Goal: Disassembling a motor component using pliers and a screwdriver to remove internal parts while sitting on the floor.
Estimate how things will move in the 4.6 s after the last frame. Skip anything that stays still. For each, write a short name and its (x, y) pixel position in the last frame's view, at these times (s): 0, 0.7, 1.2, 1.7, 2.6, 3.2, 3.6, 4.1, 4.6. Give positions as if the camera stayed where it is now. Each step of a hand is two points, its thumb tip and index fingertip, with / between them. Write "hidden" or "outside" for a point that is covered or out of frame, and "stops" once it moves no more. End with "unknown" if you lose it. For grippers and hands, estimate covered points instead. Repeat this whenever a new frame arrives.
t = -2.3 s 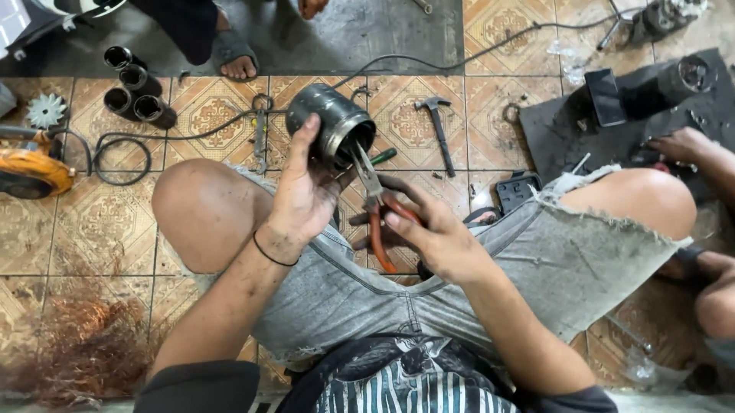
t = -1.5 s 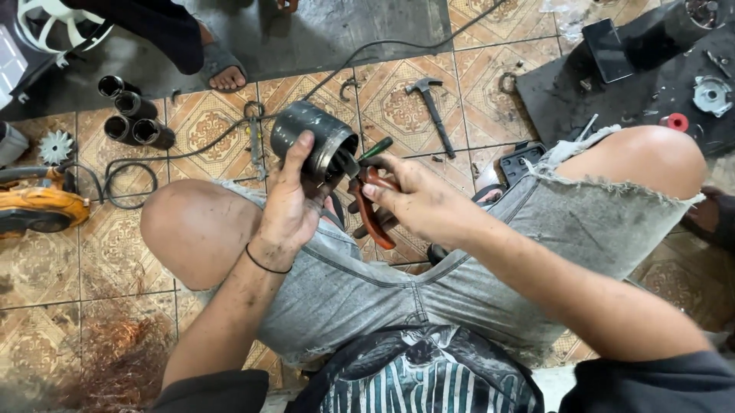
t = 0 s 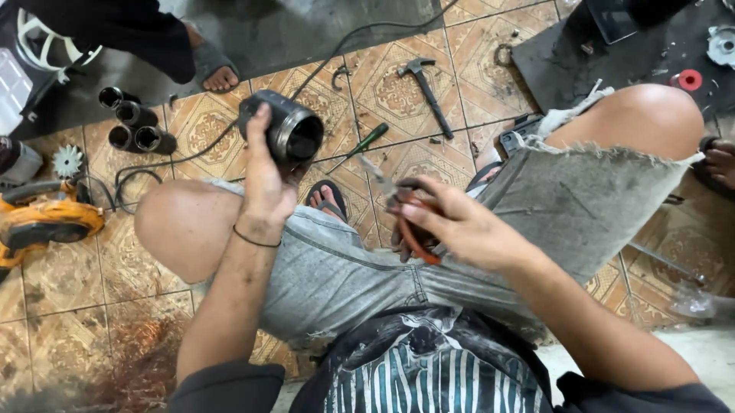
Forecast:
dark cylindrical motor housing: (283, 127) (293, 132) (294, 132) (276, 124) (290, 131) (296, 128) (301, 135) stops
orange-handled needle-nose pliers: (403, 211) (343, 184) (343, 185) (381, 204) (352, 184) (388, 184) (444, 158) (368, 198) (348, 182)
left hand: (260, 98)/(282, 113) (274, 106)/(299, 118) (277, 109)/(301, 120) (253, 101)/(275, 111) (269, 104)/(293, 117) (271, 106)/(297, 114) (286, 122)/(318, 120) (272, 124)/(315, 123) (276, 109)/(314, 124)
right hand: (406, 206)/(390, 195) (349, 178)/(339, 166) (345, 174)/(339, 163) (381, 203)/(367, 191) (358, 190)/(345, 171) (394, 184)/(379, 169) (464, 169)/(457, 174) (374, 209)/(362, 198) (354, 172)/(346, 156)

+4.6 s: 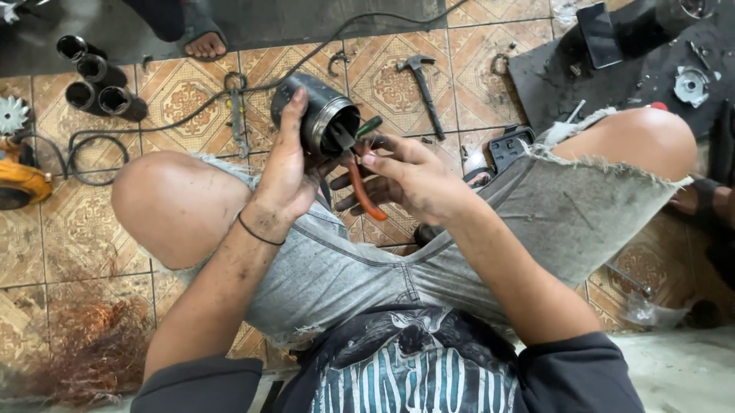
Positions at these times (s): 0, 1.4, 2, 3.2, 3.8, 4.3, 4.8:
dark cylindrical motor housing: (316, 115) (302, 120) (301, 119) (298, 107) (292, 112) (303, 119) (325, 123)
orange-handled needle-nose pliers: (358, 169) (378, 191) (362, 167) (362, 139) (437, 195) (399, 183) (441, 171)
left hand: (300, 81)/(328, 104) (285, 94)/(309, 111) (306, 94)/(300, 115) (281, 87)/(297, 99) (265, 97)/(294, 90) (281, 106)/(315, 99) (321, 104)/(333, 120)
right hand: (368, 158)/(358, 142) (382, 204)/(366, 180) (370, 186)/(366, 171) (372, 159)/(382, 145) (442, 205)/(437, 196) (401, 200)/(401, 174) (461, 172)/(441, 166)

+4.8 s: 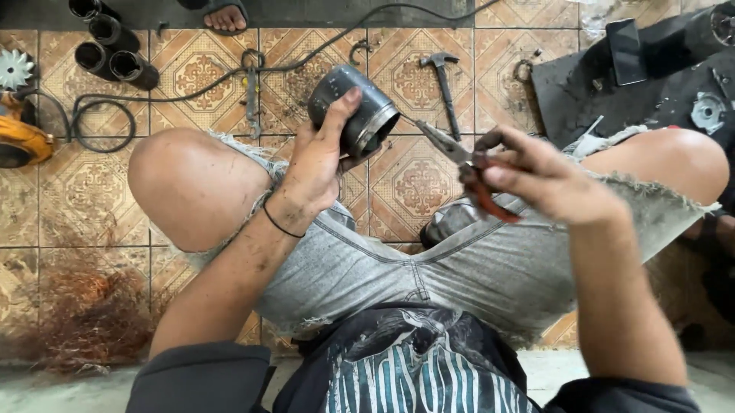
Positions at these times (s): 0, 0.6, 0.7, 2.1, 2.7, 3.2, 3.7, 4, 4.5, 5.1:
dark cylindrical motor housing: (354, 110) (345, 108) (348, 109) (362, 134) (363, 152) (363, 160) (362, 153) (359, 156) (377, 189) (386, 164)
orange-handled needle-nose pliers: (471, 170) (438, 187) (449, 177) (450, 198) (466, 212) (468, 197) (457, 198) (449, 197) (480, 206) (503, 202)
left hand: (357, 89)/(358, 108) (342, 81)/(353, 106) (343, 84)/(356, 105) (377, 141)/(367, 111) (391, 199)/(364, 118) (368, 192)/(373, 121) (367, 184)/(367, 116) (373, 192)/(370, 120) (414, 233)/(387, 142) (402, 178)/(393, 120)
right hand: (491, 173)/(472, 165) (429, 204)/(436, 185) (443, 197)/(447, 165) (467, 214)/(444, 193) (482, 233)/(462, 204) (496, 216)/(462, 192) (465, 216)/(438, 182) (457, 214)/(433, 177) (490, 226)/(470, 195) (539, 228)/(508, 204)

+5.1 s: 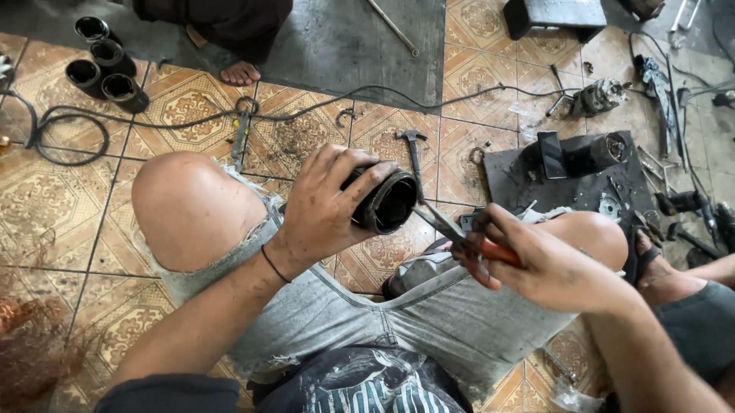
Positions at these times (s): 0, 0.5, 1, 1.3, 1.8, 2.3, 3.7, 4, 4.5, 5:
dark cylindrical motor housing: (379, 198) (373, 194) (374, 179) (373, 177) (374, 176) (351, 178) (353, 194) (357, 196) (365, 209) (361, 217)
orange-handled needle-nose pliers: (469, 242) (421, 212) (413, 213) (419, 212) (409, 212) (468, 260) (432, 213) (428, 213) (460, 219) (455, 247)
left hand: (388, 213)/(393, 163) (384, 210)/(394, 166) (393, 186)/(395, 154) (397, 188)/(393, 156) (394, 185)/(383, 147) (369, 195)/(366, 149) (360, 216)/(375, 163) (356, 220)/(377, 167) (362, 236)/(387, 177) (349, 241)/(381, 186)
right hand: (496, 265)/(473, 244) (430, 231)/(442, 219) (415, 220)/(412, 232) (419, 207)/(415, 233) (412, 235)/(413, 239) (471, 269)/(474, 273) (467, 227)/(451, 213) (452, 230)/(446, 214) (484, 240)/(478, 231) (466, 269)/(454, 242)

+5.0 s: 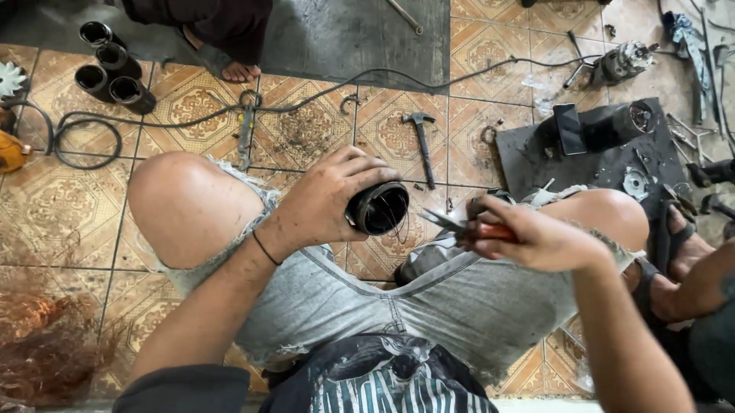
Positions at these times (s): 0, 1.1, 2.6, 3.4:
dark cylindrical motor housing: (376, 204) (378, 210) (353, 199) (358, 189)
orange-handled needle-nose pliers: (471, 231) (439, 234) (568, 222) (414, 221)
left hand: (365, 229)/(394, 174) (371, 239)/(398, 182) (359, 237)/(372, 171) (363, 215)/(371, 156)
right hand: (483, 252)/(470, 226) (442, 257)/(437, 231) (571, 247)/(553, 229) (411, 237)/(416, 212)

